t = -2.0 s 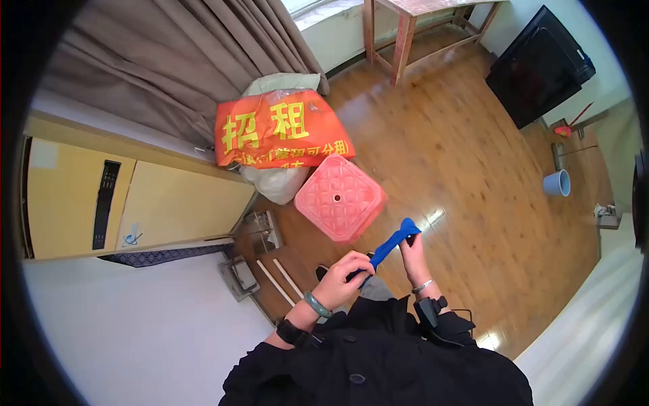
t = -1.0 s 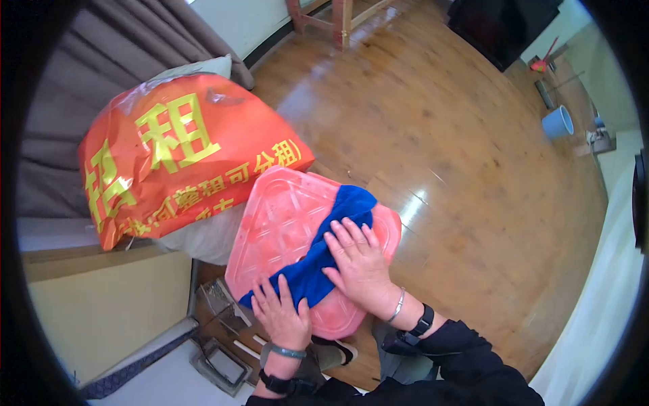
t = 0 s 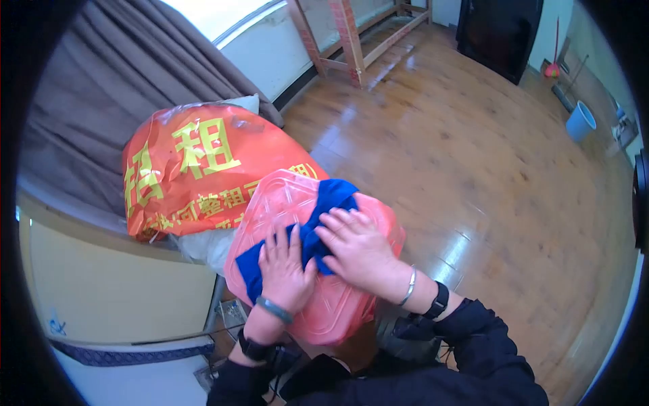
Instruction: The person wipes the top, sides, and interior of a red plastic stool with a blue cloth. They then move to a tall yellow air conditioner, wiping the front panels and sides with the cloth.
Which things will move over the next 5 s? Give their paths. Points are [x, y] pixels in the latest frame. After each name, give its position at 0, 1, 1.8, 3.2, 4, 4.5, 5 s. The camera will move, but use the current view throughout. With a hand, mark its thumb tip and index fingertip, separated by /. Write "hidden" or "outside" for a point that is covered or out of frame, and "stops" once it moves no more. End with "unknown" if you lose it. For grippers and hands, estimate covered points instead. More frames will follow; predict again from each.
blue cloth: [308, 233] [327, 309] [268, 226] [231, 273] [310, 317] [374, 253] [330, 326]
left hand: [312, 263]/[293, 227] [335, 339]/[326, 304] [280, 241]/[261, 213] [259, 300]/[227, 288] [316, 368]/[330, 357] [363, 304]/[356, 265] [314, 361]/[314, 330]
right hand: [328, 260]/[321, 228] [348, 334]/[349, 306] [291, 219]/[293, 184] [242, 287]/[226, 268] [324, 347]/[310, 328] [387, 239]/[397, 215] [329, 335]/[341, 308]

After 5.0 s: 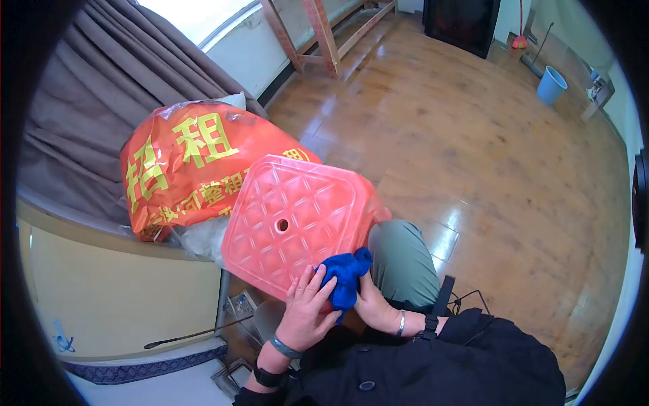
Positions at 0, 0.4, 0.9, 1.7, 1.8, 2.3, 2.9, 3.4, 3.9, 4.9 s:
blue cloth: [345, 275] [358, 277] [346, 185] [316, 179] [308, 180] [280, 171] [245, 201] [236, 283] [206, 258] [225, 253]
left hand: [336, 313]/[332, 278] [298, 272]/[290, 242] [291, 254]/[275, 224] [292, 255]/[269, 226] [290, 254]/[269, 227] [280, 254]/[265, 239] [279, 252]/[270, 242] [274, 256]/[274, 236] [277, 256]/[271, 245] [239, 251]/[220, 242]
right hand: [346, 287]/[351, 260] [362, 269]/[360, 252] [354, 201]/[351, 173] [306, 173]/[307, 162] [298, 173]/[299, 161] [265, 168]/[266, 150] [229, 204]/[239, 193] [234, 281]/[234, 273] [192, 248]/[193, 243] [247, 203]/[238, 187]

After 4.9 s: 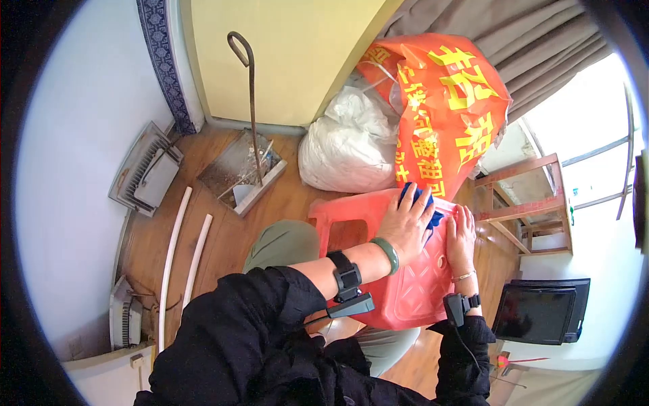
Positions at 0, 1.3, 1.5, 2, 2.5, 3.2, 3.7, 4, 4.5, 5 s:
blue cloth: [417, 206] [348, 199] [371, 194] [355, 285] [327, 298] [415, 274] [439, 270] [448, 298] [446, 319] [371, 324]
left hand: [429, 231]/[431, 203] [351, 202]/[351, 199] [372, 210]/[371, 201] [362, 307]/[361, 289] [335, 298]/[341, 294] [421, 257]/[430, 258] [422, 286]/[437, 272] [432, 305]/[445, 288] [444, 285]/[456, 268] [435, 285]/[451, 267]
right hand: [450, 220]/[460, 206] [451, 219]/[460, 206] [451, 218]/[460, 206] [452, 218]/[459, 206] [452, 217]/[459, 206] [453, 218]/[462, 207] [471, 247]/[473, 237] [426, 320]/[450, 309] [440, 326]/[445, 325] [366, 334]/[375, 327]

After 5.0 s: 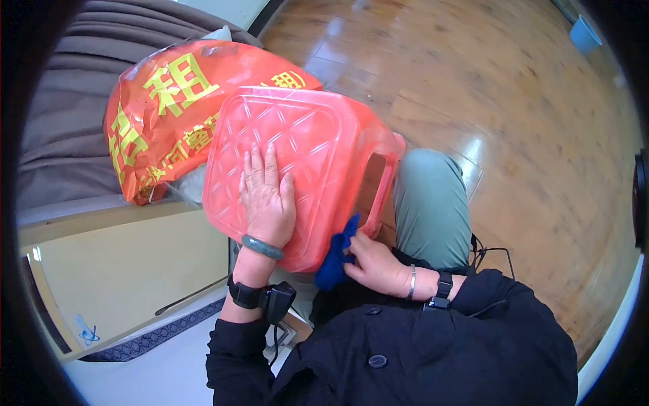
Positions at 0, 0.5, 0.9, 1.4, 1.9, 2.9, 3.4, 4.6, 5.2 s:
blue cloth: [337, 256] [366, 196] [379, 137] [390, 130] [394, 138] [332, 85] [267, 83] [299, 109] [349, 111]
right hand: [349, 264]/[349, 248] [378, 204]/[384, 193] [384, 163]/[384, 129] [396, 132]/[386, 118] [396, 134]/[387, 126] [345, 90]/[324, 78] [273, 82]/[257, 81] [301, 105]/[300, 109] [352, 107]/[350, 109]

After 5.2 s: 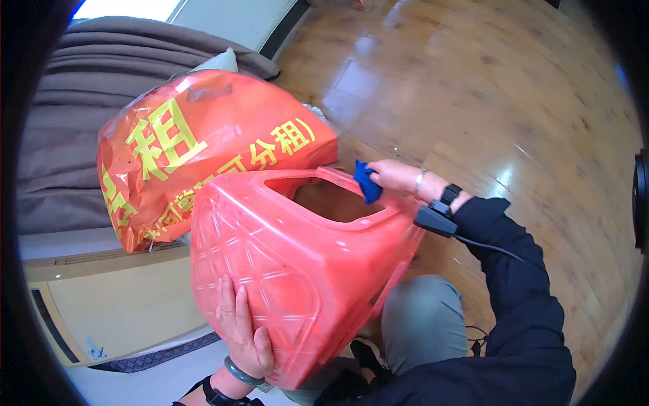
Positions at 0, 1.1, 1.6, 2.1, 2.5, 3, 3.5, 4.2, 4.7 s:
blue cloth: [366, 182] [307, 295] [244, 256] [212, 219] [194, 271] [199, 290] [203, 273] [218, 241] [246, 340]
left hand: [262, 328]/[239, 286] [266, 326]/[239, 288] [266, 326]/[240, 289] [212, 316]/[184, 299] [202, 322]/[181, 305] [199, 317]/[180, 301] [196, 304]/[185, 288] stops
right hand: [370, 178]/[368, 178] [338, 318]/[306, 268] [248, 265]/[229, 220] [208, 225]/[199, 186] [198, 275]/[179, 251] [203, 289]/[182, 265] [214, 282]/[192, 256] [223, 244]/[206, 209] [268, 357]/[238, 329]

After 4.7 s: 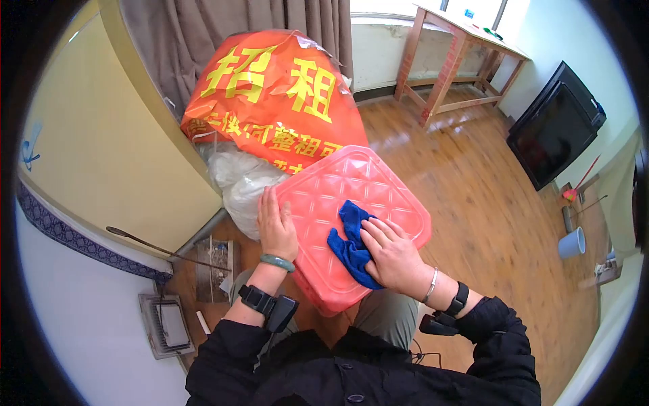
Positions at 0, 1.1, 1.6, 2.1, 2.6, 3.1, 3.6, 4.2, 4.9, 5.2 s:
blue cloth: [354, 245] [363, 250] [378, 218] [393, 213] [323, 280] [333, 225] [292, 231] [286, 205] [319, 176] [297, 200]
left hand: [286, 204]/[272, 187] [287, 204]/[273, 187] [288, 204]/[273, 188] [287, 204]/[273, 188] [287, 203]/[274, 188] [282, 203]/[272, 187] [278, 203]/[269, 187] [288, 200]/[274, 185] [296, 187]/[277, 167] [292, 188]/[277, 169]
right hand: [368, 261]/[365, 230] [380, 257]/[377, 228] [388, 233]/[392, 205] [406, 215]/[411, 190] [344, 307]/[335, 274] [349, 226]/[347, 198] [298, 237]/[290, 208] [291, 204]/[288, 182] [331, 169]/[335, 150] [293, 205]/[288, 182]

